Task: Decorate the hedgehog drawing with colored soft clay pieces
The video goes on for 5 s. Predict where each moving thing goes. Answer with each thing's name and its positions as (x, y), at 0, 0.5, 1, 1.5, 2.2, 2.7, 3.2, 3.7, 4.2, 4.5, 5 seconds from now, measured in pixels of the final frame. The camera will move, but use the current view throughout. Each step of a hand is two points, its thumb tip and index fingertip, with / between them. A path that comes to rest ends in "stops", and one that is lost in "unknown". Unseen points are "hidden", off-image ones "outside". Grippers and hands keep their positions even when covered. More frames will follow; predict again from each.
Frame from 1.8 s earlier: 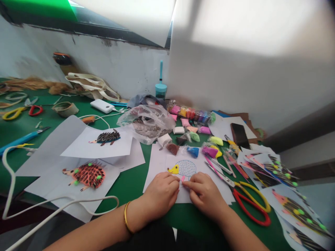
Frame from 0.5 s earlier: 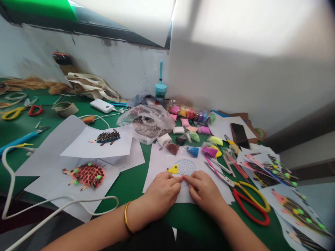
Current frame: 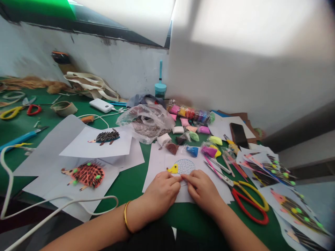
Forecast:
right hand: (190, 183)/(180, 177) (191, 181)/(182, 176) (192, 185)/(182, 177) (190, 184)/(181, 177) (189, 188)/(180, 184) (190, 187)/(181, 182) (191, 184)/(182, 176) (191, 184)/(182, 176) (190, 187)/(181, 181) (189, 188)/(180, 183) (190, 187)/(180, 180)

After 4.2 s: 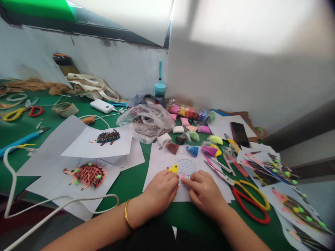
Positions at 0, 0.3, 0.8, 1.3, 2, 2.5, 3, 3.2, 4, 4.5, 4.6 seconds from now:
left hand: (178, 185)/(180, 187) (177, 186)/(179, 187) (178, 187)/(181, 187) (179, 187)/(180, 188) (179, 186)/(180, 187) (177, 184)/(179, 185) (187, 174)/(189, 180) (191, 173)/(191, 181) (191, 203)/(191, 193) stops
right hand: (191, 186)/(181, 181) (190, 188)/(181, 182) (190, 186)/(181, 179) (190, 184)/(181, 177) (190, 186)/(181, 179) (191, 187)/(181, 180) (192, 182)/(188, 172) (194, 179)/(191, 177) (193, 180)/(192, 182) (199, 185)/(191, 179) (198, 186)/(189, 180)

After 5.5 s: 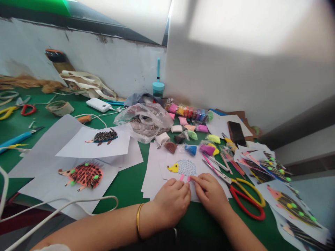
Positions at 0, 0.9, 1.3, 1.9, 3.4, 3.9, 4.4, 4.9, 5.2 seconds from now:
left hand: (190, 202)/(190, 191) (183, 196)/(185, 188) (189, 208)/(190, 180) (189, 209)/(190, 180) (188, 204)/(188, 179) (188, 207)/(192, 181) (188, 206)/(191, 182) (187, 205)/(191, 182) (186, 201)/(189, 185)
right hand: (197, 183)/(189, 177) (195, 185)/(187, 180) (195, 183)/(188, 180) (194, 183)/(186, 177) (198, 185)/(191, 177) (197, 188)/(190, 178) stops

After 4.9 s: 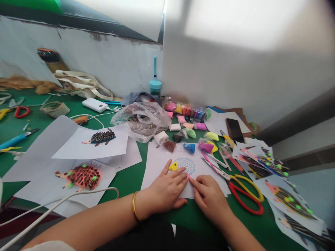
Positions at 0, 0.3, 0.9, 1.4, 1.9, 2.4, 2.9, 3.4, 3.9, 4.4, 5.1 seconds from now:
left hand: (186, 203)/(190, 180) (186, 199)/(188, 183) (186, 200)/(187, 187) (185, 200)/(187, 185) (185, 199)/(187, 186) (185, 200)/(187, 186) (186, 199)/(187, 187) (186, 199)/(187, 186) (185, 199)/(187, 186) (183, 206)/(186, 184) (188, 213)/(189, 181)

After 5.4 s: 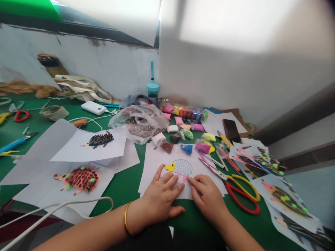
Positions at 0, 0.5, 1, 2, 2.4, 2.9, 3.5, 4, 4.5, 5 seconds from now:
left hand: (184, 211)/(185, 184) (181, 205)/(180, 186) (181, 208)/(184, 180) (181, 204)/(180, 179) (181, 202)/(179, 177) (183, 203)/(179, 175) (184, 201)/(181, 176) (180, 199)/(180, 182) (182, 203)/(182, 179) (178, 193)/(179, 173)
right hand: (193, 186)/(186, 178) (191, 187)/(185, 178) (190, 187)/(184, 176) (189, 190)/(183, 179) (190, 189)/(186, 177) (190, 189)/(186, 176) (188, 188)/(183, 177) (190, 190)/(182, 182) (189, 189)/(184, 178) (194, 185)/(192, 170)

